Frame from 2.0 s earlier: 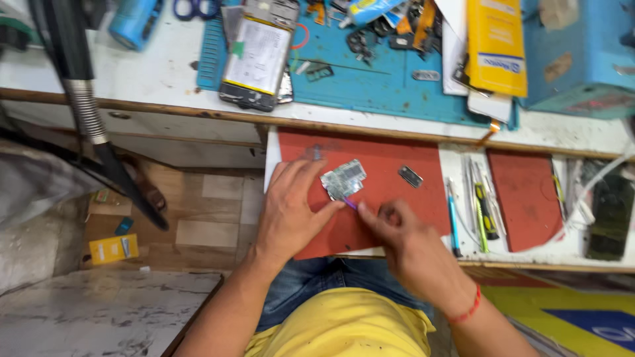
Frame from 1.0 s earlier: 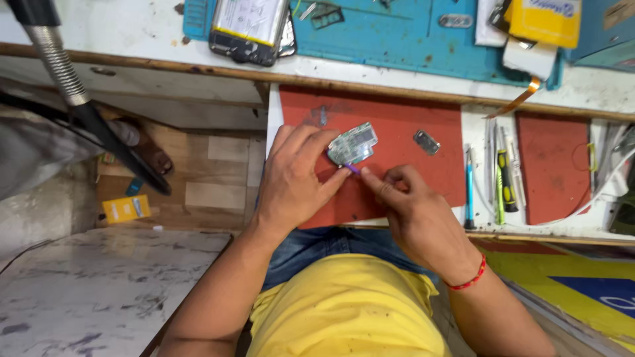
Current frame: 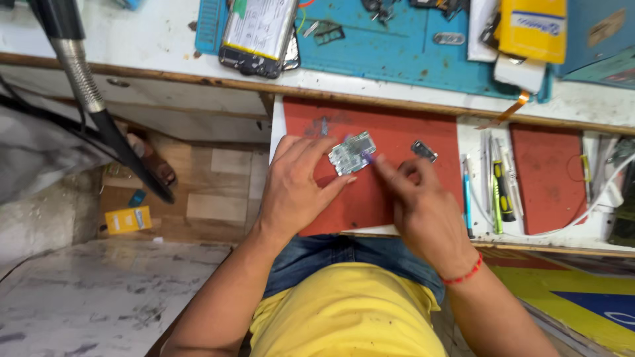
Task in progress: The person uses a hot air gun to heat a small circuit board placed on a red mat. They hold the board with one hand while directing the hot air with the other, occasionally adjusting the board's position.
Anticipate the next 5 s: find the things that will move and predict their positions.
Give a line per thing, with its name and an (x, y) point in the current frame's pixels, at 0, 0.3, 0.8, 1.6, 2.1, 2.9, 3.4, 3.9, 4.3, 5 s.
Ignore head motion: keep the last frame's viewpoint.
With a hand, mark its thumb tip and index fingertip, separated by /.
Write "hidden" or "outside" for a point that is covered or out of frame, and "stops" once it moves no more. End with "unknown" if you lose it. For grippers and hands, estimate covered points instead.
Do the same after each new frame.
purple toothbrush: (372, 159) (378, 153) (392, 158) (354, 177) (373, 155) (371, 187) (359, 178) (363, 176) (359, 180) (458, 137)
left hand: (349, 180)/(336, 140) (349, 178)/(334, 141) (348, 176)/(338, 143) (350, 181)/(335, 142) (348, 186)/(337, 144) (350, 187)/(343, 143) (350, 182)/(338, 144) (350, 182)/(338, 144) (348, 183)/(336, 145) (90, 21)/(81, 18)
right hand: (403, 199)/(380, 162) (403, 193)/(382, 156) (408, 198)/(394, 162) (394, 204)/(364, 172) (408, 193)/(382, 160) (404, 218)/(376, 187) (397, 208)/(368, 177) (403, 208)/(370, 172) (394, 211)/(368, 179) (450, 167)/(465, 149)

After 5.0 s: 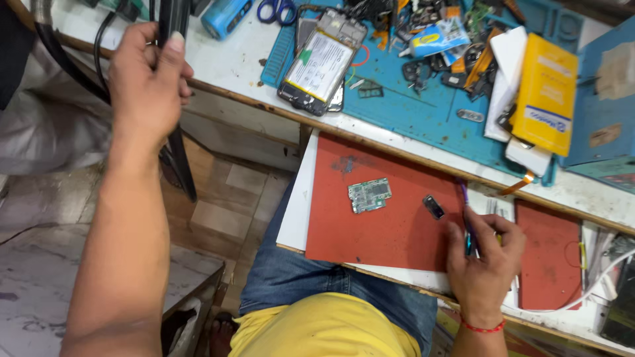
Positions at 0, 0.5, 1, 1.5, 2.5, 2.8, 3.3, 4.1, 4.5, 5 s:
black hot air gun: (173, 30) (356, 203) (306, 216) (296, 205) (292, 200) (292, 206) (290, 202) (296, 203) (292, 202) (302, 206)
left hand: (181, 41)/(172, 37) (319, 220)/(313, 187) (339, 215)/(342, 201) (325, 194)/(327, 184) (322, 186)/(323, 178) (322, 197)/(325, 189) (316, 183)/(317, 174) (325, 193)/(326, 182) (320, 192)/(322, 179) (336, 201)/(336, 188)
right hand: (455, 228)/(471, 214) (398, 204)/(412, 170) (342, 233)/(354, 191) (389, 216)/(374, 173) (388, 204)/(382, 172) (384, 201)/(376, 173) (386, 201)/(380, 173) (387, 204)/(382, 175) (386, 206)/(380, 177) (390, 203)/(386, 174)

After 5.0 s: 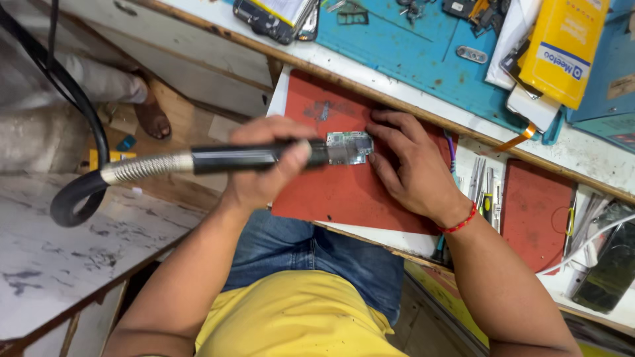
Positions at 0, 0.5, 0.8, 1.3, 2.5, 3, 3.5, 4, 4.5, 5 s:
black hot air gun: (266, 157) (270, 159) (271, 163) (263, 154) (259, 154) (266, 159) (275, 168) (272, 157) (260, 154) (264, 163)
left hand: (309, 153)/(311, 139) (310, 152)/(310, 138) (311, 158)/(313, 144) (298, 138)/(297, 122) (299, 147)/(301, 130) (307, 156)/(312, 140) (314, 166)/(319, 149) (309, 149)/(308, 128) (301, 147)/(305, 128) (305, 164)/(311, 152)

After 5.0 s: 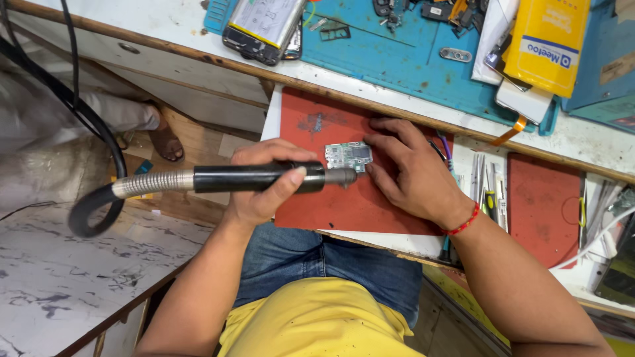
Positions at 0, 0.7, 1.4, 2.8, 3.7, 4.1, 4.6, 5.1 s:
left hand: (304, 176)/(310, 163) (307, 174)/(309, 159) (304, 179)/(308, 163) (308, 180)/(310, 163) (307, 176)/(311, 159) (308, 169)/(309, 149) (312, 177)/(315, 156) (305, 159)/(303, 143)

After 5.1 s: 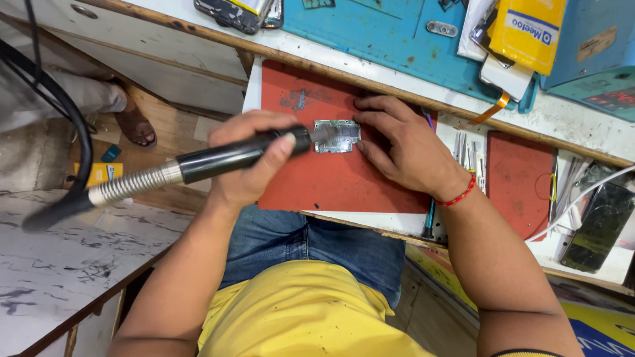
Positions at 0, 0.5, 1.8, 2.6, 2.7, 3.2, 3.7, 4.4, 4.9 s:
black hot air gun: (250, 153) (257, 159) (254, 160) (233, 152) (244, 162) (244, 155) (239, 148) (245, 151) (239, 148)
left hand: (287, 138)/(285, 122) (298, 156)/(300, 138) (295, 158)/(298, 141) (274, 137)/(273, 117) (287, 156)/(286, 133) (288, 144)/(285, 124) (285, 139)/(278, 119) (284, 129)/(279, 115) (275, 131)/(273, 112)

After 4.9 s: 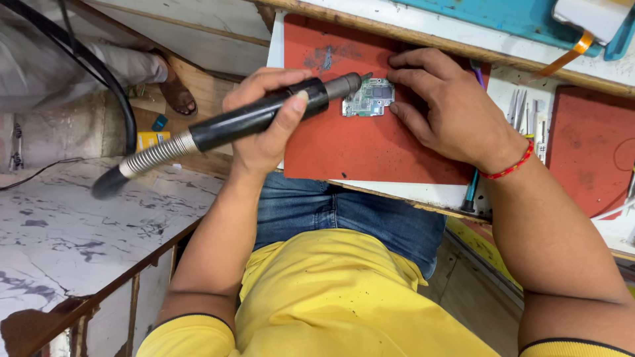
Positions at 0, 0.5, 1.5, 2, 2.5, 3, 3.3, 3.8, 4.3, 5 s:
small green circuit board: (368, 97) (368, 97) (379, 94) (382, 93) (385, 87) (381, 92) (379, 95) (373, 101) (373, 103) (366, 105)
black hot air gun: (265, 114) (277, 119) (267, 116) (274, 119) (270, 119) (265, 116) (267, 109) (276, 114) (274, 116) (270, 118)
left hand: (301, 95)/(299, 74) (320, 108)/(315, 80) (306, 100)/(308, 86) (315, 103)/(315, 90) (309, 100)/(310, 86) (304, 90)/(304, 77) (308, 89)/(303, 68) (323, 106)/(320, 83) (324, 108)/(322, 85) (319, 112)/(316, 90)
right hand: (396, 108)/(390, 74) (395, 107)/(390, 72) (385, 119)/(386, 73) (395, 117)/(387, 72) (399, 113)/(394, 67) (401, 116)/(390, 70) (393, 117)/(390, 66) (398, 107)/(393, 68) stops

